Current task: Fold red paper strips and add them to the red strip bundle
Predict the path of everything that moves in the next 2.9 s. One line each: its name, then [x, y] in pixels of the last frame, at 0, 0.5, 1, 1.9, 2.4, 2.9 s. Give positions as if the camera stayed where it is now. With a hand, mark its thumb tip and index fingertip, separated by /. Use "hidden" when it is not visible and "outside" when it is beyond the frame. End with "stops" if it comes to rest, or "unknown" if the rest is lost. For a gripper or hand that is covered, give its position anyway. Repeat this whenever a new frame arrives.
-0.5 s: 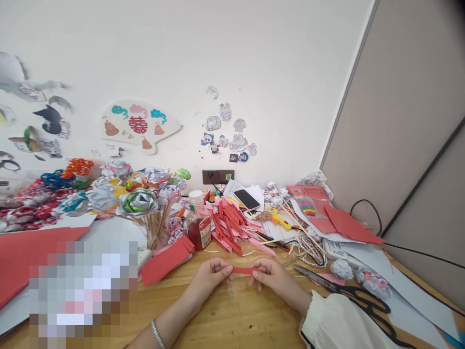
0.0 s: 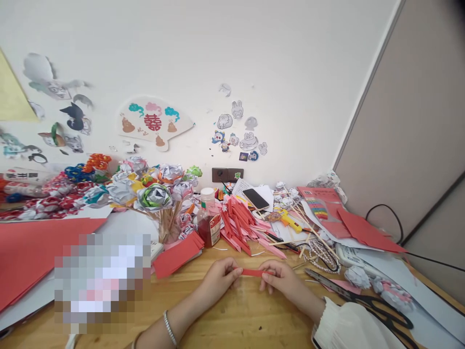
red paper strip: [251, 273] [252, 274] [252, 276] [253, 283] stops
left hand: [246, 269]/[237, 278] [241, 271]/[234, 280] [242, 273]/[236, 284] [245, 282]/[243, 292] stops
right hand: [260, 274]/[258, 274] [260, 274]/[259, 275] [260, 275]/[258, 277] [254, 282]/[258, 286] [254, 282]/[257, 287] [250, 283]/[253, 293]

